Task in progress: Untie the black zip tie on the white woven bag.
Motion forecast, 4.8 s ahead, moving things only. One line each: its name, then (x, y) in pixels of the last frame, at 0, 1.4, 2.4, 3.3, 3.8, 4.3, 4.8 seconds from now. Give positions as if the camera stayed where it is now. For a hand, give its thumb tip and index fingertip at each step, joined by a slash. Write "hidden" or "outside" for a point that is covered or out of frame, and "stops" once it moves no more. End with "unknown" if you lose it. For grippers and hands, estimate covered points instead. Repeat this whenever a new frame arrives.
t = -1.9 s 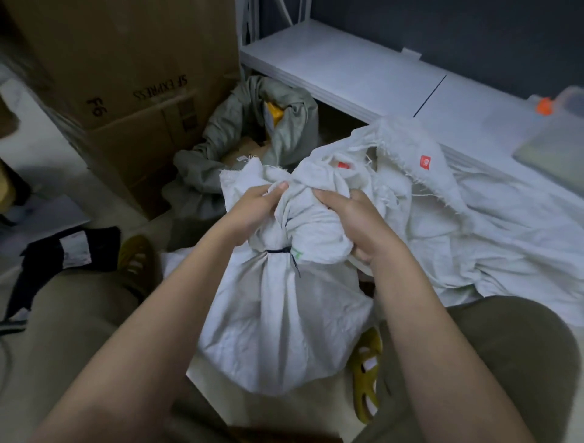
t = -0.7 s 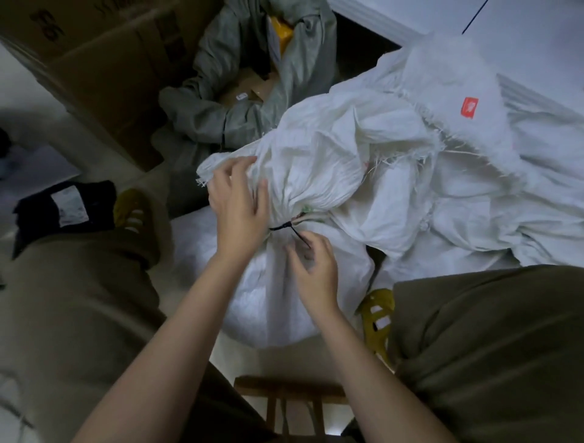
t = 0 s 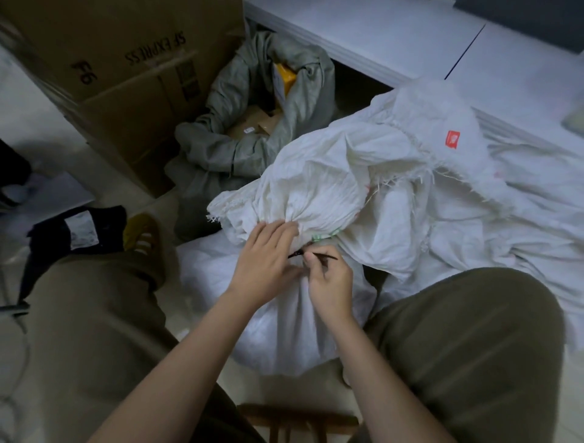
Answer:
white woven bag: (290, 256) (295, 263) (295, 268) (296, 269) stops
black zip tie: (308, 253) (312, 252) (311, 256) (314, 260) (313, 264) stops
left hand: (302, 268)/(293, 237) (302, 260)/(295, 261) (299, 262)/(301, 261) (302, 266)/(304, 265) (308, 266)/(307, 268) stops
right hand: (310, 254)/(305, 253) (313, 253)/(312, 257) (315, 252)/(314, 258) (314, 259)/(314, 264) (313, 267)/(312, 263) (314, 272)/(314, 270) (315, 272)/(316, 270)

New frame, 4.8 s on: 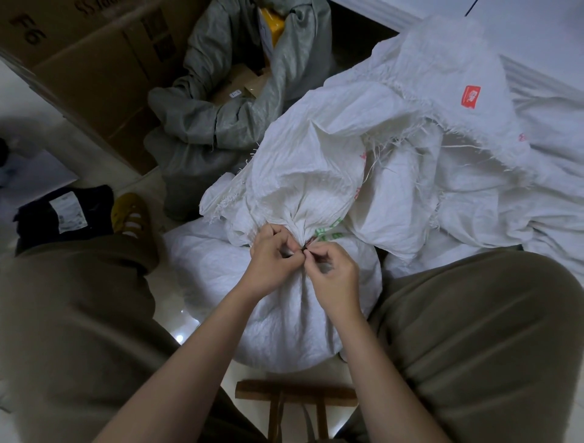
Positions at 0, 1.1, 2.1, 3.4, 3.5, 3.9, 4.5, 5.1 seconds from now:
white woven bag: (290, 256) (291, 254) (292, 253) (291, 245) (290, 244) (288, 228) stops
black zip tie: (306, 249) (309, 249) (308, 249) (308, 243) (303, 245) (279, 255) (319, 242) (508, 60)
left hand: (304, 252)/(300, 254) (307, 255)/(304, 255) (307, 256)/(306, 257) (303, 246)/(306, 248) (296, 246)/(299, 246) (267, 256)/(272, 255) (282, 216)/(278, 216) (473, 50)/(453, 61)
right hand: (307, 255)/(309, 254) (310, 254)/(311, 253) (311, 254)/(311, 255) (312, 250)/(310, 237) (310, 254)/(314, 233) (278, 279)/(276, 258) (336, 258)/(326, 252) (563, 55)/(541, 61)

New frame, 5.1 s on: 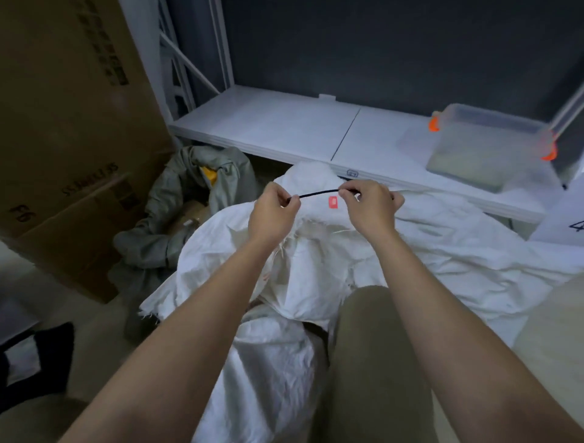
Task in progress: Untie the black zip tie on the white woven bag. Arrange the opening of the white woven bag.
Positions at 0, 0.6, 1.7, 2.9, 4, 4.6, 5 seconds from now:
white woven bag: (251, 315) (251, 315) (251, 315) (241, 327) (237, 284) (251, 292) (265, 293)
black zip tie: (318, 193) (443, 147) hidden hidden hidden hidden hidden
left hand: (295, 193)/(287, 199) (409, 155)/(406, 154) (421, 137)/(424, 136) (194, 245)/(206, 243) (125, 171)/(124, 168) (176, 249)/(179, 220) (222, 194)/(218, 174)
right hand: (346, 186)/(340, 189) (460, 155)/(450, 154) (440, 139)/(430, 134) (216, 245)/(230, 235) (280, 150)/(276, 143) (295, 228)/(305, 183) (255, 172)/(262, 139)

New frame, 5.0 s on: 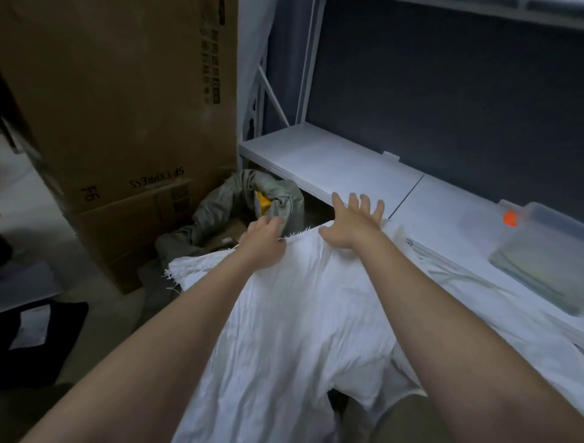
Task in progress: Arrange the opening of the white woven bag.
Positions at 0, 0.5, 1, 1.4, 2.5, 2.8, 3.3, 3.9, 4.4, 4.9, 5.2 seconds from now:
white woven bag: (283, 343) (300, 333) (297, 355) (290, 353) (270, 343) (266, 337) (262, 362) (239, 386) (229, 383) (233, 396) (230, 399)
left hand: (282, 238)/(282, 216) (307, 230)/(310, 217) (307, 258)/(308, 253) (318, 244)/(308, 219) (274, 115)/(267, 108) (233, 178)/(263, 163) (297, 265)/(285, 246) (254, 238)/(263, 232) (260, 241)/(268, 235) (265, 272)/(272, 243) (259, 266)/(272, 251)
right hand: (322, 225)/(336, 194) (345, 222)/(340, 229) (334, 286)/(342, 283) (351, 250)/(357, 247) (347, 139)/(357, 119) (326, 193)/(327, 147) (310, 266)/(313, 257) (317, 255)/(297, 220) (280, 255)/(288, 245) (289, 263)/(286, 252) (268, 274)/(270, 258)

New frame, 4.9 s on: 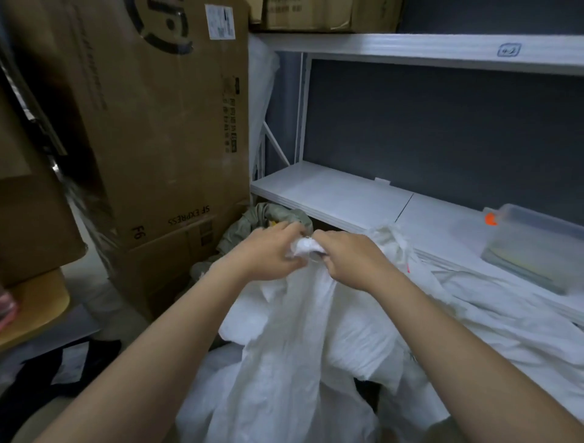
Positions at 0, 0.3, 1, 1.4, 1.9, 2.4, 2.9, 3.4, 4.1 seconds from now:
white woven bag: (292, 356) (291, 356) (287, 363) (279, 381) (284, 403) (283, 424) (277, 417) (276, 439) (271, 428)
left hand: (306, 258)/(307, 239) (301, 254)/(308, 244) (283, 256)/(293, 263) (286, 266)/(282, 294) (280, 308)/(273, 292) (271, 351)/(280, 334) (250, 369)/(268, 369) (300, 376)/(292, 332) (274, 332)/(273, 327)
right hand: (321, 252)/(318, 244) (310, 257)/(309, 247) (297, 277)/(304, 273) (310, 295)/(301, 279) (331, 368)/(344, 332) (316, 352)/(309, 337) (302, 319)/(295, 318) (302, 355)/(307, 345) (289, 337)/(288, 319)

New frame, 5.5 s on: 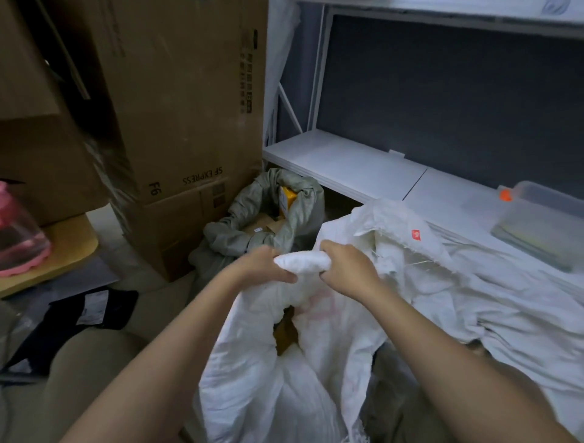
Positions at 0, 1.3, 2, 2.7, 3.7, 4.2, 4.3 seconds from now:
white woven bag: (287, 356) (304, 355) (295, 355) (302, 348) (304, 322) (304, 315) (305, 316)
left hand: (298, 277)/(287, 265) (319, 269)/(310, 257) (311, 260)/(308, 257) (326, 276)/(324, 275) (357, 246)/(349, 219) (360, 210)/(342, 211) (347, 208)/(341, 191)
right hand: (324, 267)/(322, 258) (337, 274)/(337, 268) (335, 293)/(340, 282) (331, 296)/(331, 288) (339, 232)/(334, 235) (375, 243)/(364, 248) (367, 243)/(353, 251)

